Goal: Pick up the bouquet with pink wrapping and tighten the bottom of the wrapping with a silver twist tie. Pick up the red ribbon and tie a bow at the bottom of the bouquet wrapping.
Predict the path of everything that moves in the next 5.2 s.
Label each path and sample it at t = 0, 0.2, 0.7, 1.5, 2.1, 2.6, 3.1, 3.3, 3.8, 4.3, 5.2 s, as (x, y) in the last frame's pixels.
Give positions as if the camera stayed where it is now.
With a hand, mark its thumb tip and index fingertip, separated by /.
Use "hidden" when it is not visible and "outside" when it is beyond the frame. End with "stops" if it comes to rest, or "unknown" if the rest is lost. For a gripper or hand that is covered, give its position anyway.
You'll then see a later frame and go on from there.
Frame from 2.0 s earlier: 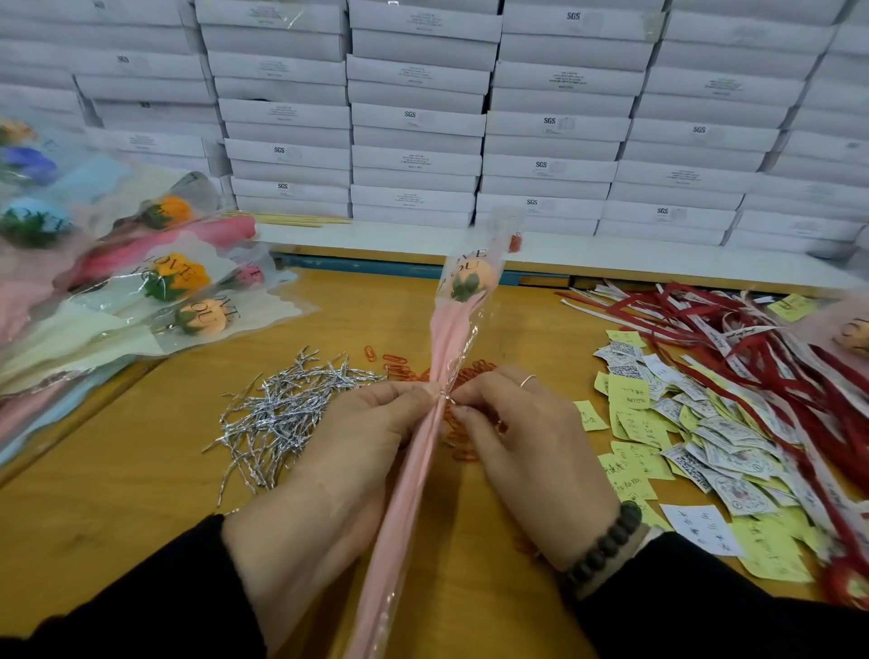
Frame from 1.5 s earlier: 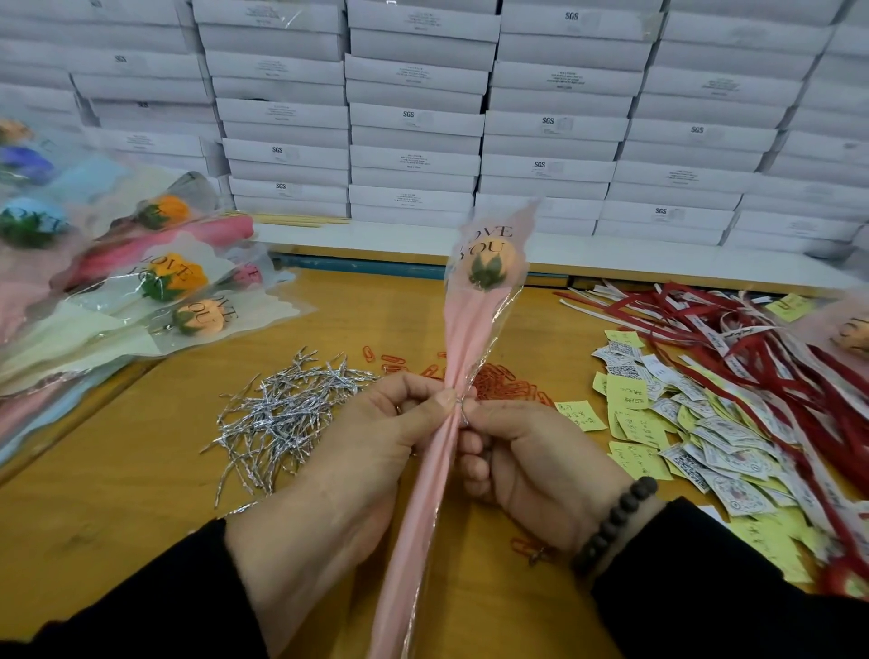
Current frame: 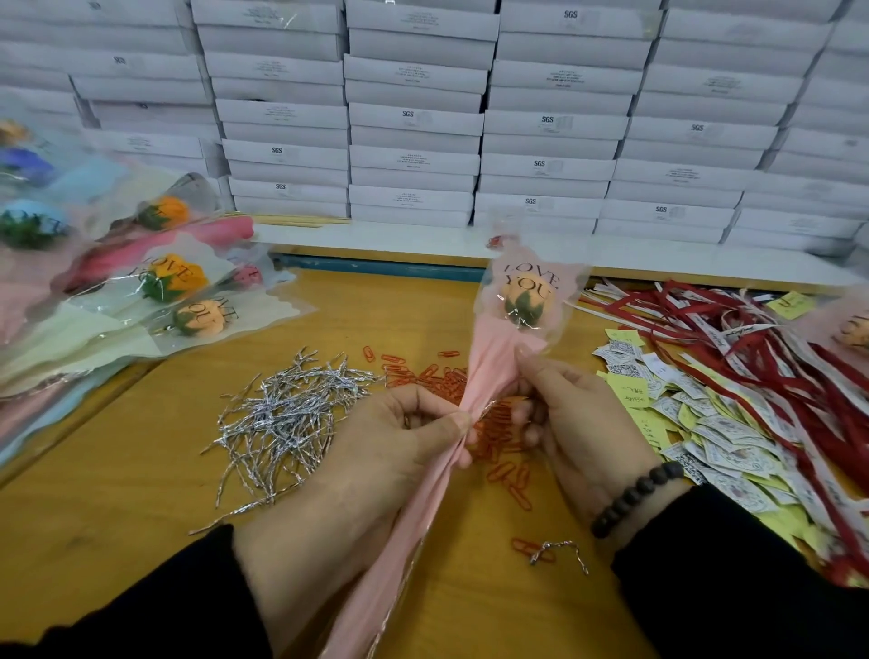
pink-wrapped rose bouquet: (470, 412) (477, 419) (473, 415) (448, 405) (450, 401) (457, 401) (464, 411) (463, 418) (436, 405) (439, 404) (481, 469)
red ribbon: hidden hidden hidden hidden (558, 353) (591, 390) (603, 380) (603, 382) (569, 396) (479, 396) (500, 384)
left hand: (474, 420)/(471, 427) (481, 431)/(476, 434) (481, 436)/(486, 438) (461, 415)/(465, 418) (461, 407)/(467, 409) (471, 411)/(476, 405) (473, 417)/(477, 420) (471, 424)/(477, 428) (445, 399)/(452, 415) (451, 399)/(452, 414) (472, 469)/(473, 459)
right hand: (509, 344)/(497, 383) (511, 353)/(517, 377) (529, 351)/(521, 365) (740, 397)/(730, 407) (565, 329)/(563, 336) (452, 420)/(453, 429) (471, 426)/(474, 408) (471, 426)/(472, 405) (447, 396)/(442, 439) (478, 371)/(462, 385) (455, 403)/(446, 426)

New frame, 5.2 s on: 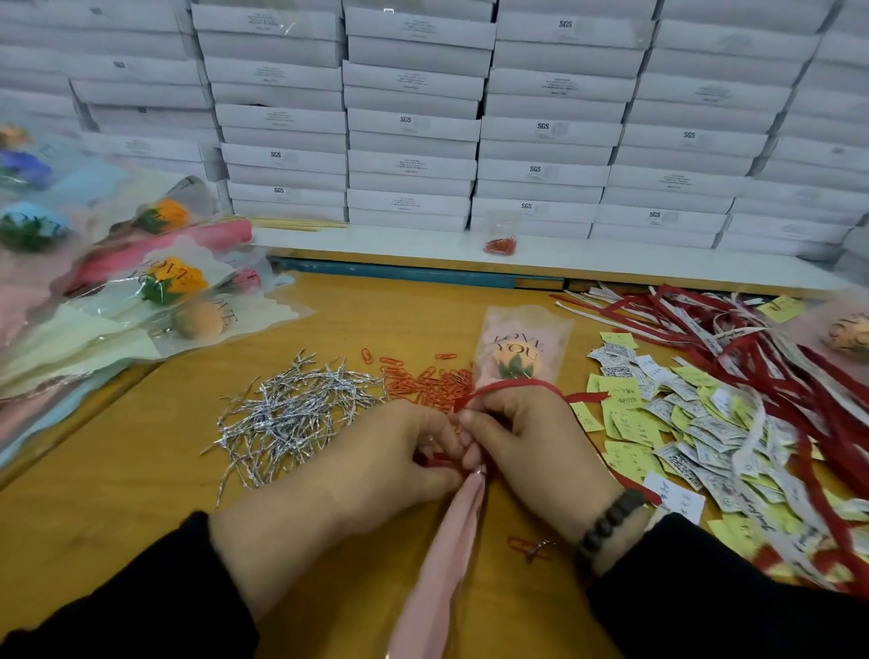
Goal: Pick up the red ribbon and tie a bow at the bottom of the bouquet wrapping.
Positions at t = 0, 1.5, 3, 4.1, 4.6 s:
pink-wrapped rose bouquet: (478, 469) (473, 481) (460, 459) (469, 450) (467, 438)
red ribbon: (497, 386) (450, 393) (447, 414) (450, 414) (468, 425)
left hand: (470, 469)/(470, 459) (399, 407)/(433, 330) (461, 435)/(448, 452) (465, 434)/(453, 449) (459, 435)/(456, 452)
right hand: (453, 404)/(444, 427) (445, 435)/(457, 448) (458, 443)/(419, 383) (457, 426)/(449, 425) (435, 449)/(457, 456)

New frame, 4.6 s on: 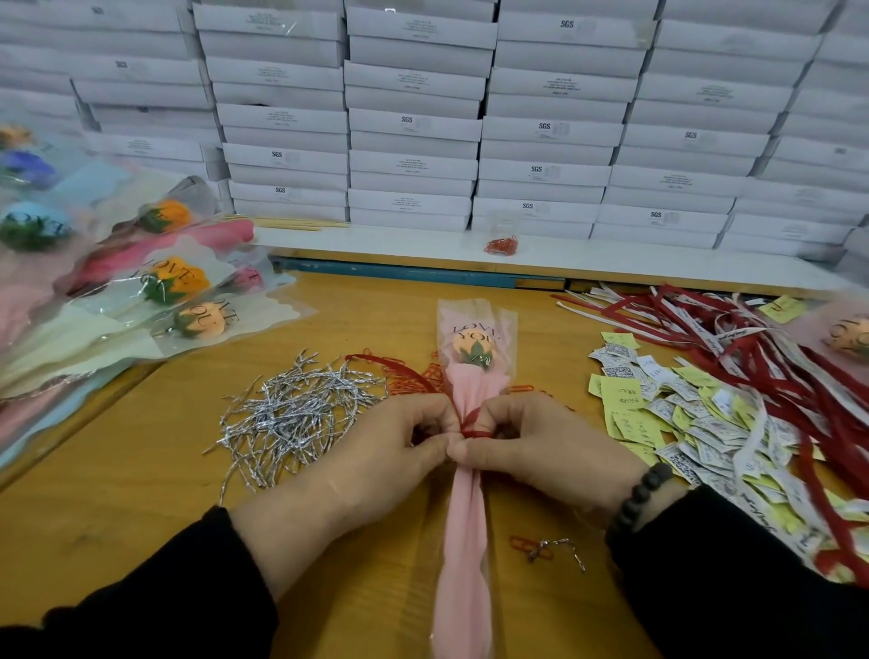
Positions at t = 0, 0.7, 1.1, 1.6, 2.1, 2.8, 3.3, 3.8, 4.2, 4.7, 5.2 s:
pink-wrapped rose bouquet: (468, 438) (467, 444) (465, 445) (466, 446) (467, 448) (467, 444) (476, 445) (477, 446) (471, 447) (480, 422) (480, 424)
red ribbon: (470, 425) (468, 425) (471, 426) (483, 424) (482, 430) (478, 439) (475, 445) (475, 444) (464, 440) (469, 411) (472, 416)
left hand: (460, 435)/(458, 452) (460, 431)/(454, 450) (459, 430)/(450, 449) (460, 433)/(453, 451) (462, 433)/(451, 453) (446, 415)/(418, 439) (424, 404)/(367, 423) (448, 408)/(441, 407) (462, 433)/(456, 428) (445, 408)/(464, 387) (430, 407)/(428, 419)
right hand: (436, 449)/(458, 456) (489, 413)/(480, 416) (476, 425)/(484, 400) (499, 411)/(503, 388) (518, 420)/(537, 434) (532, 439)/(558, 450) (543, 458)/(571, 461) (491, 432)/(494, 436) (473, 451)/(473, 451) (492, 425)/(491, 424) (471, 408)/(490, 423)

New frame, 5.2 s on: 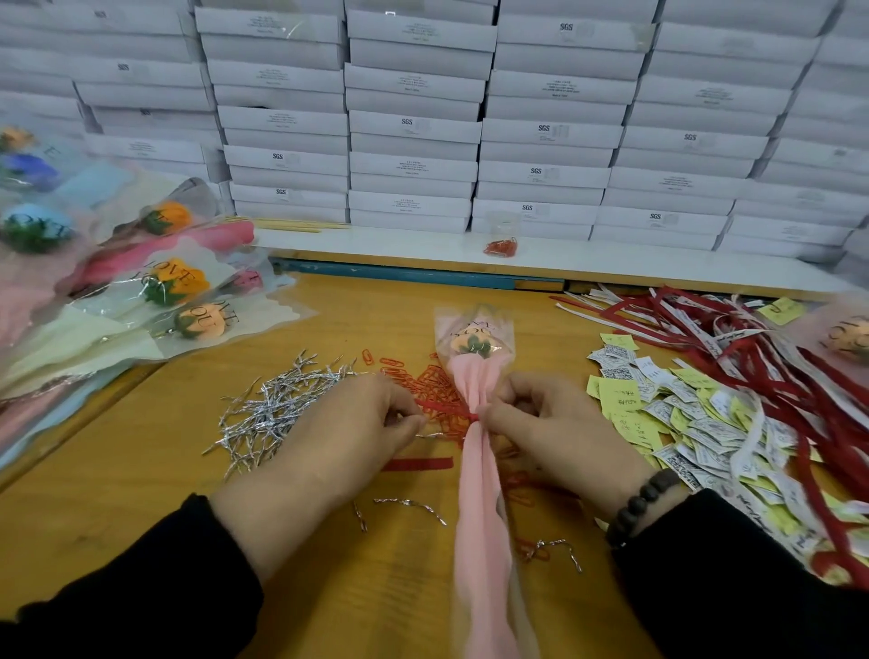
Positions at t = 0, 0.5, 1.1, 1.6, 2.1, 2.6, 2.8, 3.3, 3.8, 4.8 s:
pink-wrapped rose bouquet: (478, 425) (445, 447) (441, 449) (443, 447) (460, 448) (457, 449) (459, 452) (457, 446) (445, 431) (444, 426)
red ribbon: (470, 417) (445, 439) (449, 439) (447, 427) (454, 426) (446, 424) (448, 427) (453, 425) (444, 419) (440, 415)
left hand: (428, 408)/(427, 421) (437, 393)/(438, 418) (440, 378)/(430, 443) (451, 397)/(434, 443) (470, 420)/(446, 448) (461, 428)/(470, 435) (459, 439)/(463, 451) (435, 422)/(431, 436) (403, 406)/(396, 420) (399, 381)/(418, 398)
right hand: (469, 409)/(488, 425) (425, 462)/(454, 452) (482, 411)/(491, 447) (463, 428)/(439, 416) (467, 427)/(440, 405) (456, 428)/(419, 398) (451, 429)/(429, 416) (462, 412)/(468, 421) (484, 412)/(485, 423) (457, 407)/(492, 410)

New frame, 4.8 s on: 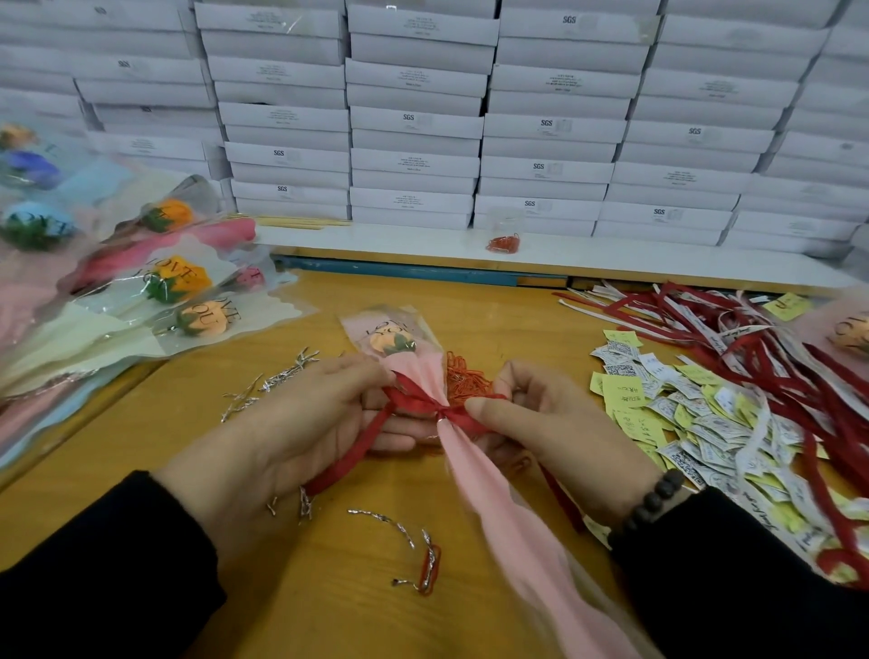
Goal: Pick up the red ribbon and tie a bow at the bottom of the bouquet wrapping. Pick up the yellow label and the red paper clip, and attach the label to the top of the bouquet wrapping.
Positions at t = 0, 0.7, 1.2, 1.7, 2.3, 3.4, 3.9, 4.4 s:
pink-wrapped rose bouquet: (447, 423) (397, 437) (344, 506) (328, 557) (338, 573) (324, 571) (322, 569) (336, 567)
red ribbon: (443, 412) (397, 457) (291, 548) (201, 593) hidden hidden hidden hidden
yellow label with white back: hidden hidden hidden hidden hidden hidden (607, 354) (443, 344)
left hand: (401, 378)/(420, 395) (415, 432)/(419, 348) (427, 418)/(440, 438) (430, 395)/(438, 437) (445, 384)/(444, 398) (419, 382)/(420, 391) (417, 380)/(419, 390) (424, 379)/(428, 390)
right hand: (460, 404)/(495, 407) (484, 359)/(473, 382) (457, 387)/(453, 386) (458, 399)/(458, 403) (453, 399)/(454, 403) (618, 418)/(621, 413) (616, 337)/(609, 352) (441, 355)/(435, 344)

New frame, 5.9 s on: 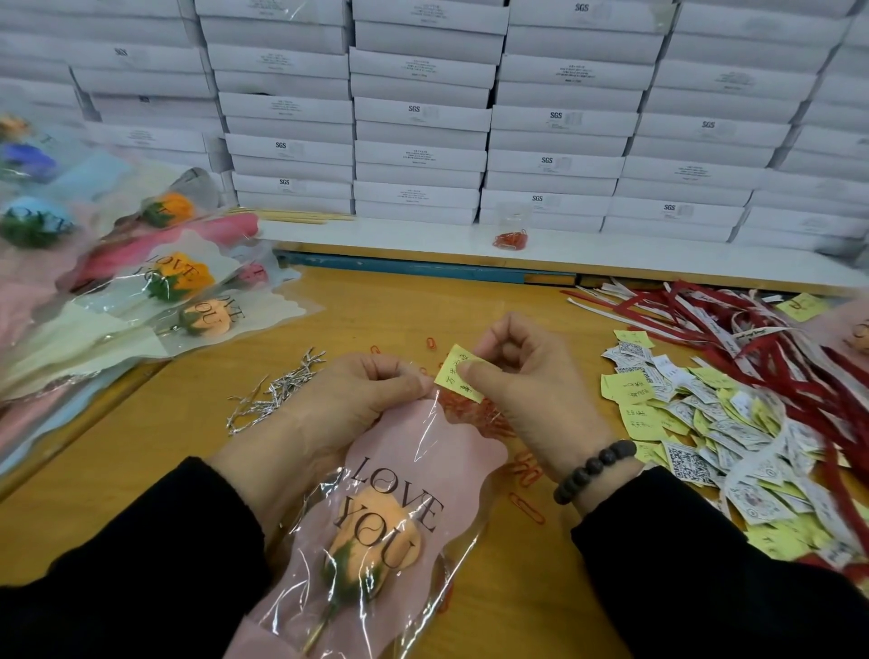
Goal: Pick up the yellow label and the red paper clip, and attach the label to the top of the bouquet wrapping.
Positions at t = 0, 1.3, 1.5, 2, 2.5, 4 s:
yellow label with white back: (463, 372) (429, 401) (430, 400) (429, 395) (418, 392) (433, 400)
left hand: (438, 387)/(439, 395) (441, 373)/(449, 405) (437, 380)/(448, 402) (436, 383)/(439, 388) (421, 381)/(426, 392) (440, 386)/(443, 391)
right hand: (454, 367)/(466, 357) (426, 375)/(447, 380) (428, 376)/(445, 380) (434, 374)/(440, 372) (510, 367)/(503, 371) (457, 364)/(463, 358)

